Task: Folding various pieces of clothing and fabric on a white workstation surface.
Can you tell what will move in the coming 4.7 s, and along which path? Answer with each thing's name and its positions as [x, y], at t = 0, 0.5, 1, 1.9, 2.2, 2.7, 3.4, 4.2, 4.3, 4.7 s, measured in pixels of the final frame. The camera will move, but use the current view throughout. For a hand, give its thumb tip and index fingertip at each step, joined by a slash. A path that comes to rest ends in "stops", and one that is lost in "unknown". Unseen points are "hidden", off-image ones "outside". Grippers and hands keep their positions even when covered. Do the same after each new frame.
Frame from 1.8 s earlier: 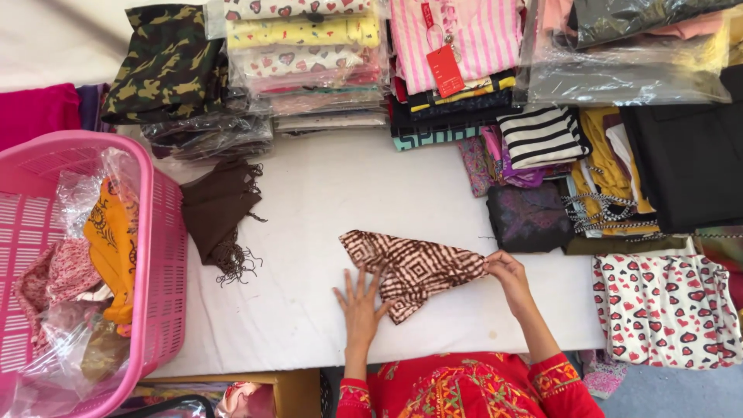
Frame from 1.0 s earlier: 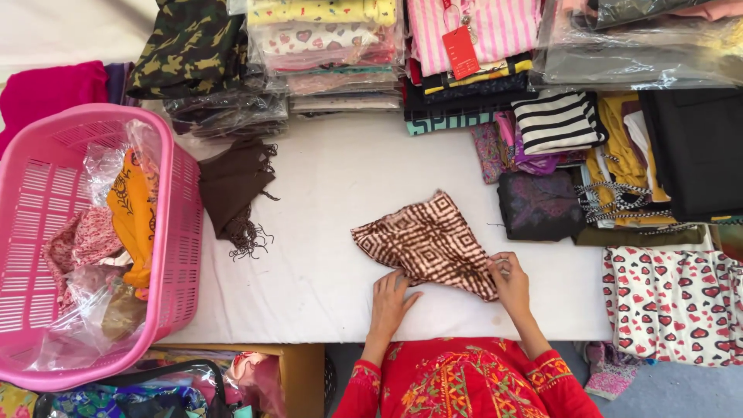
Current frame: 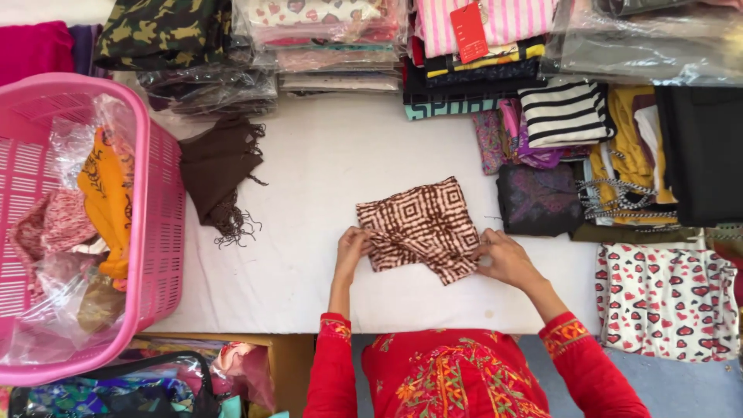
brown and cream geometric print cloth: [420, 230] [400, 217] [407, 208] [408, 216] [413, 231] stops
left hand: [371, 236]/[373, 241] [379, 246]/[358, 230] [384, 245]/[377, 232] [369, 256]/[375, 248] [388, 265]/[381, 259] [397, 255]/[381, 241] [398, 261]/[397, 249] [434, 246]/[413, 211] [436, 248]/[414, 213] unknown
right hand: [482, 269]/[473, 256] [457, 212]/[457, 210] [450, 193]/[458, 206] [456, 199]/[463, 210] [454, 212]/[463, 217] [457, 205]/[464, 209] [458, 209]/[464, 206] [449, 215]/[463, 207] [453, 215]/[464, 209] [445, 210]/[464, 201]

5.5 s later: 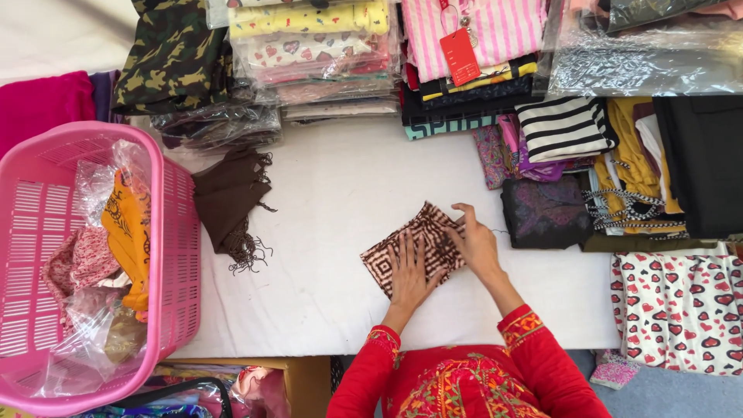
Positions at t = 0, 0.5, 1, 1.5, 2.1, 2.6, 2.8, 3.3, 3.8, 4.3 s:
brown and cream geometric print cloth: [416, 250] [420, 246] [402, 261] [397, 266] [399, 268] [399, 261] [398, 259] [442, 266] [519, 185] [554, 129]
left hand: [441, 265]/[415, 234] [441, 267]/[425, 243] [438, 280]/[432, 271] [393, 293]/[394, 287] [393, 299]/[370, 287] [397, 291]/[394, 281] [415, 290]/[400, 276] [432, 268]/[425, 268] [495, 168]/[490, 180] [537, 131]/[525, 124]
right hand: [450, 228]/[461, 207] [454, 228]/[466, 208] [423, 250]/[419, 240] [418, 279]/[407, 255] [411, 287]/[402, 257] [418, 307]/[406, 257] [417, 290]/[402, 257] [440, 282]/[433, 266] [553, 186]/[538, 172] [586, 115]/[611, 102]

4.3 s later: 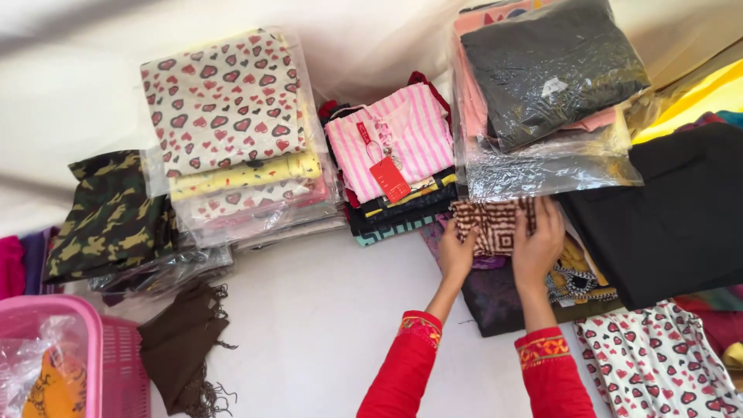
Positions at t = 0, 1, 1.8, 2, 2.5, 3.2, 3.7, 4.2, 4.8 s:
brown and cream geometric print cloth: [492, 226] [490, 235] [476, 237] [471, 238] [469, 236] [466, 233] [491, 227] stops
left hand: [478, 227]/[467, 220] [485, 237]/[483, 208] [473, 237]/[463, 211] [449, 219]/[447, 220] [445, 206]/[447, 220] [419, 278]/[426, 278] [337, 393]/[345, 389] [414, 376]/[419, 376] [482, 367]/[483, 362]
right hand: [515, 215]/[532, 202] [491, 212]/[495, 201] [478, 224]/[484, 204] [480, 226]/[484, 213] [468, 238]/[473, 210] [474, 234]/[471, 211] [494, 298]/[496, 277] [613, 365]/[615, 356] [699, 273]/[698, 258]

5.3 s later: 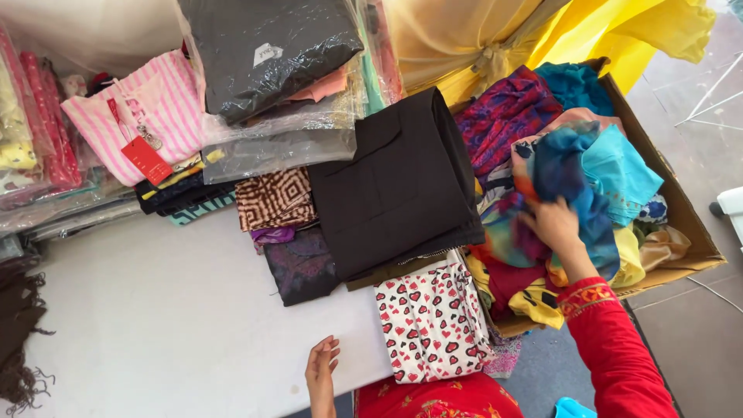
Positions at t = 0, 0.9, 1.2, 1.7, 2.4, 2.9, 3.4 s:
blue multicolour tie-dye scarf: [563, 192] [577, 199] [575, 202] [592, 193] [585, 256] stops
grey cloth with black polka dots: hidden [521, 198] [521, 198] [521, 198] [521, 198] [507, 216] [497, 206]
left hand: [326, 342]/[333, 338] [335, 350]/[344, 348] [336, 351]/[344, 347] [329, 358]/[337, 353] [331, 357]/[339, 351] [336, 360]/[343, 355] [333, 379]/[338, 374]
right hand: [518, 221]/[525, 208] [523, 220]/[526, 213] [516, 208]/[530, 214] [551, 192]/[559, 190] [634, 208]/[655, 192] [495, 202]/[506, 198] [476, 131]/[469, 117]

